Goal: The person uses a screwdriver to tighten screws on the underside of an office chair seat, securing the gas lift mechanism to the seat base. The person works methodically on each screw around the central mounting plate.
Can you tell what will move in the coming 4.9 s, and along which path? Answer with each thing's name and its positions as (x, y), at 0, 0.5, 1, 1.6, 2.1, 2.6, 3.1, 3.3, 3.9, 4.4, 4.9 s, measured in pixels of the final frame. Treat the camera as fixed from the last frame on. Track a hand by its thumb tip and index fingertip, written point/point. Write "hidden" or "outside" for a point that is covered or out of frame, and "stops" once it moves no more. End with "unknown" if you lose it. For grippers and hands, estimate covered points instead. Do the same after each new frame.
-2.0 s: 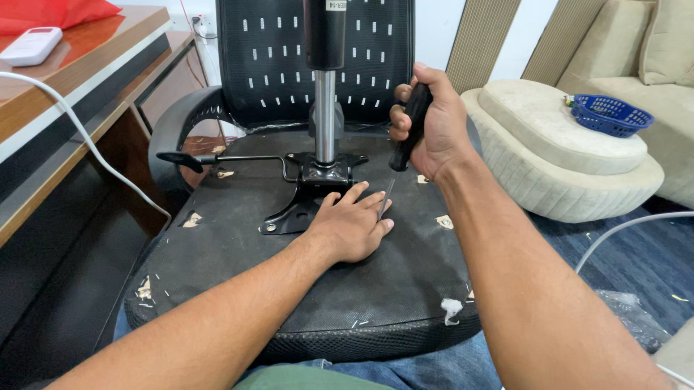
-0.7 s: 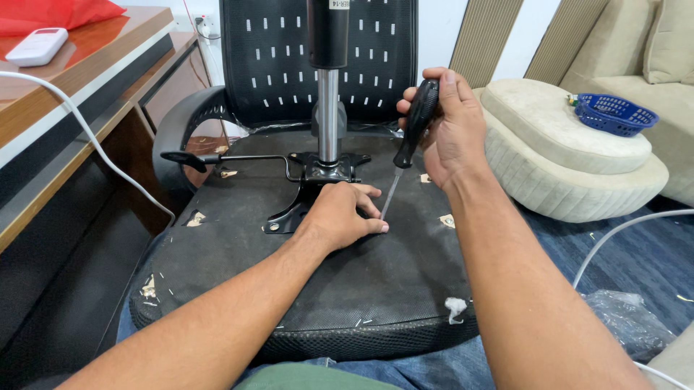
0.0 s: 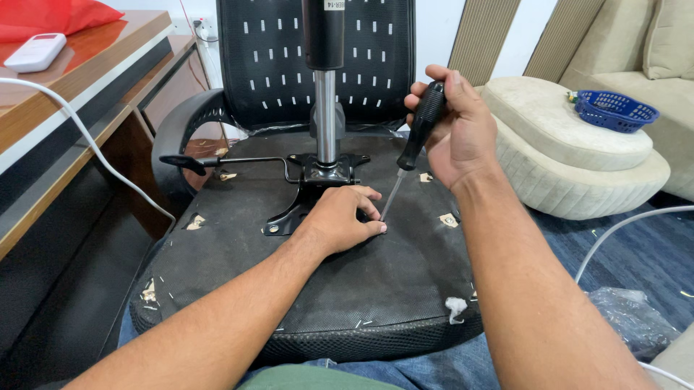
left hand: (380, 231)/(376, 224) (383, 227)/(376, 216) (396, 218)/(388, 204) (392, 221)/(388, 205) (387, 222)/(393, 211) (396, 220)/(389, 200) (391, 220)/(390, 204) (392, 222)/(395, 209) (390, 221)/(395, 213) stops
right hand: (455, 71)/(430, 72) (456, 68)/(431, 72) (438, 59)/(423, 72) (432, 66)/(417, 69) (437, 75)/(423, 73) (435, 64)/(421, 79) (433, 70)/(424, 78) (439, 71)/(420, 74) (437, 68)/(421, 74) (428, 66)/(419, 79) (430, 67)/(422, 83)

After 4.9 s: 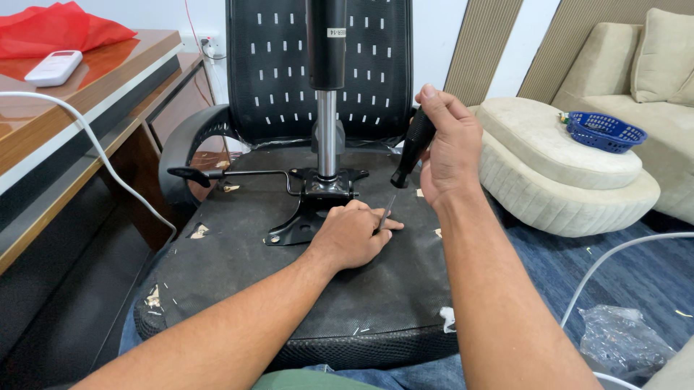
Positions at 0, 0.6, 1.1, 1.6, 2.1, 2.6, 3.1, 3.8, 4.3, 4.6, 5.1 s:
left hand: (389, 234)/(397, 229) (388, 232)/(395, 230) (387, 232)/(391, 229) (385, 231)/(394, 228) (378, 237)/(392, 224) (375, 238)/(377, 218) (377, 239)/(373, 235) stops
right hand: (428, 87)/(420, 101) (430, 90)/(421, 96) (437, 88)/(425, 100) (454, 92)/(419, 100) (452, 94)/(417, 97) (433, 92)/(412, 101) (422, 96)/(415, 102) (457, 100)/(429, 91) (451, 97)/(423, 92) (429, 86)/(418, 93) (430, 85)/(411, 97)

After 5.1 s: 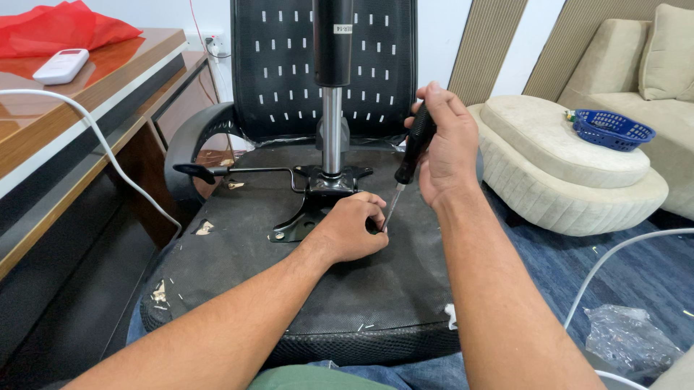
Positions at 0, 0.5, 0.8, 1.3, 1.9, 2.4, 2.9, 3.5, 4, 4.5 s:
right hand: (435, 83)/(416, 96) (447, 85)/(419, 97) (453, 90)/(418, 92) (432, 81)/(417, 99) (454, 82)/(418, 97) (453, 86)/(414, 90) (447, 84)/(415, 88) (440, 92)/(420, 84) (426, 95)/(408, 88) (428, 91)/(408, 83)

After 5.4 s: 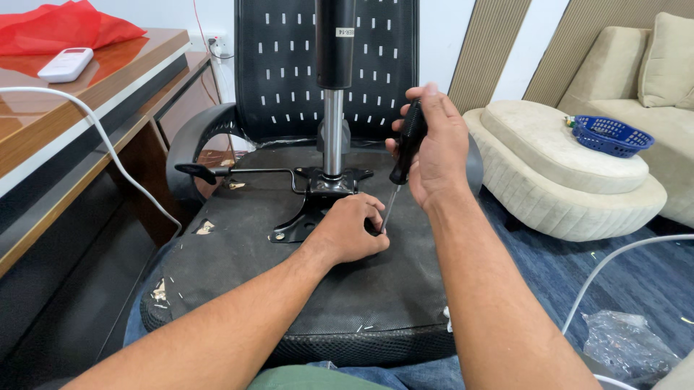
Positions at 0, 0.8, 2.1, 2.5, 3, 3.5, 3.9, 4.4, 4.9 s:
right hand: (434, 86)/(411, 97) (436, 86)/(401, 95) (423, 84)/(401, 100) (425, 85)/(398, 95) (412, 95)/(393, 93) (409, 88)/(398, 94) (421, 85)/(404, 100) (430, 86)/(405, 99) (436, 83)/(405, 96)

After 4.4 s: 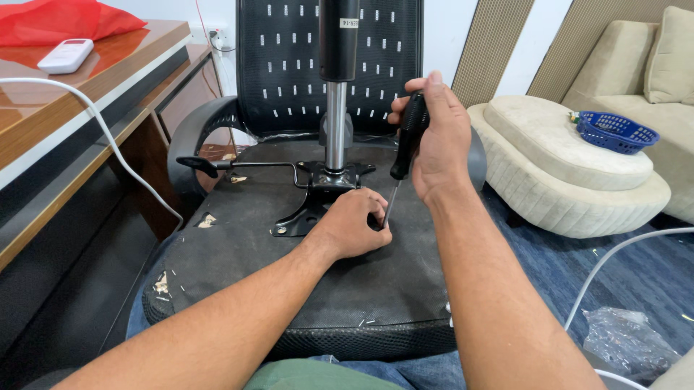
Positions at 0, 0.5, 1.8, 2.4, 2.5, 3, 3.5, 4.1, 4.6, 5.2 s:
left hand: (386, 232)/(377, 228) (386, 233)/(377, 228) (391, 224)/(386, 222) (396, 227)/(391, 212) (395, 227)/(389, 212) (393, 227)/(397, 215) (393, 229)/(399, 218) (392, 230)/(400, 220) (391, 230)/(399, 223) (387, 230)/(398, 226)
right hand: (435, 76)/(409, 90) (441, 74)/(409, 87) (439, 74)/(413, 92) (425, 69)/(407, 89) (427, 71)/(408, 86) (423, 81)/(413, 76) (426, 78)/(415, 78) (430, 78)/(412, 78) (426, 76)/(413, 85) (427, 76)/(408, 88)

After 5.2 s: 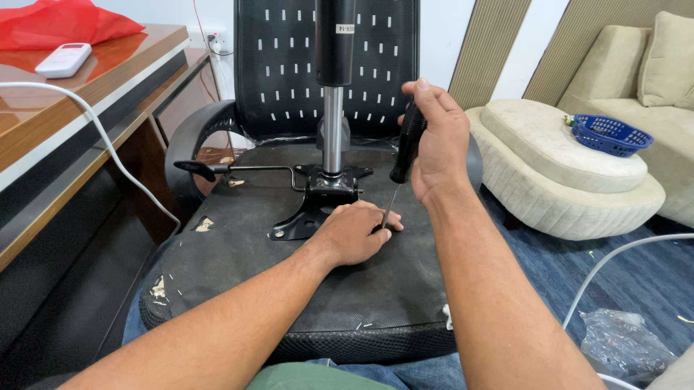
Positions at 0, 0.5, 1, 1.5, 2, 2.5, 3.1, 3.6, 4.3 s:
black-handled screwdriver: (404, 159) (404, 158) (404, 158) (405, 156) (402, 155) (411, 153) stops
left hand: (385, 233)/(395, 230) (392, 234)/(386, 215) (390, 233)/(395, 219) (389, 232)/(396, 219) (385, 229)/(394, 215) (387, 231)/(385, 230) (377, 231)/(384, 224) (381, 234)/(379, 228) (383, 235)/(378, 230)
right hand: (422, 82)/(404, 93) (442, 80)/(412, 93) (438, 86)/(409, 89) (431, 80)/(410, 85) (412, 88)/(406, 82) (449, 81)/(420, 75) (455, 85)/(424, 79) (455, 81)/(425, 77) (453, 90)/(425, 85)

